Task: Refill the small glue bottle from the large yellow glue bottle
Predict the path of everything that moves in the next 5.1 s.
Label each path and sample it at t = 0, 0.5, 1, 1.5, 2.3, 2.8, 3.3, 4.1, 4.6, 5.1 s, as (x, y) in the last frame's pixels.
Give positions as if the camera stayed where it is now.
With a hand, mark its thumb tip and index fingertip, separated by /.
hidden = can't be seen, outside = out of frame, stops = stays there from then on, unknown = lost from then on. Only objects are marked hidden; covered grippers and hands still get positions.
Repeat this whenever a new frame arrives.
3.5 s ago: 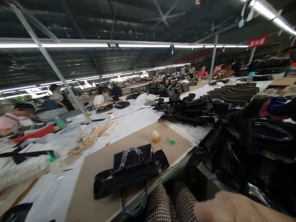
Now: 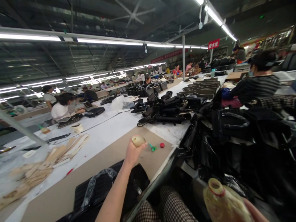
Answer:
small translucent glue bottle: (137, 142) outside outside outside outside outside outside stops
left hand: (146, 143)/(139, 137) outside/(204, 217) outside outside outside outside outside outside stops

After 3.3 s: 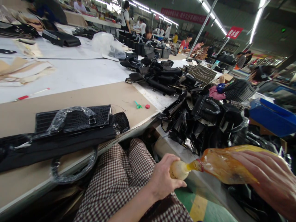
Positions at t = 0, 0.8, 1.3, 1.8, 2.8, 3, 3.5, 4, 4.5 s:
large yellow glue bottle: (234, 165) (237, 163) (238, 161) (238, 160) (242, 161) (241, 161) (241, 160) (241, 160) (239, 160)
right hand: (246, 177)/(234, 158) (257, 176)/(242, 157) (258, 172)/(242, 155) (258, 171)/(244, 156) (263, 175)/(246, 158) (263, 178)/(246, 159) (261, 175)/(244, 158) (263, 175)/(245, 158) (256, 175)/(239, 157)

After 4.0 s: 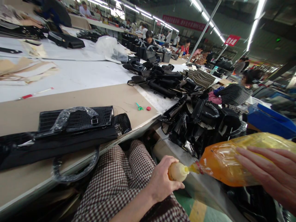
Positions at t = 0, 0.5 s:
right hand: (260, 175)/(243, 159) (253, 176)/(238, 158)

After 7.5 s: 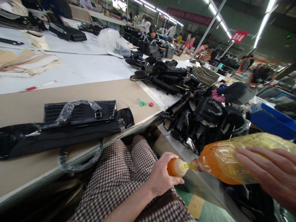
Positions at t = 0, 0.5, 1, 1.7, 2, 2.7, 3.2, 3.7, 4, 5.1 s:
small translucent glue bottle: (177, 168) (177, 168) (177, 168) (179, 167) (178, 166) (176, 166) (176, 166) (175, 167) (176, 167) (127, 92)
large yellow glue bottle: hidden hidden (236, 164) (219, 171) (215, 172) (212, 172) (212, 172) (211, 174) (211, 175) hidden
left hand: (185, 187)/(180, 160) (186, 188)/(180, 161) (187, 188)/(181, 160) (189, 187)/(182, 158) (189, 187)/(182, 159) (186, 186)/(179, 158) (184, 185)/(179, 159) (183, 185)/(178, 160) (181, 186)/(179, 160) (136, 94)/(130, 87)

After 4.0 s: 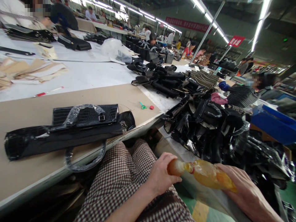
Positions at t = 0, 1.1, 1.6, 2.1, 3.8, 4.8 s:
small translucent glue bottle: (176, 168) (129, 96) stops
large yellow glue bottle: (211, 175) hidden hidden (190, 157) (175, 164) (165, 159)
red bottle cap: (151, 107) (151, 107) (151, 107) (168, 112) (170, 148) hidden
left hand: (181, 185)/(179, 160) (138, 98)/(132, 91) (150, 96)/(153, 93) (177, 113)/(175, 113) (182, 153)/(182, 149) unknown

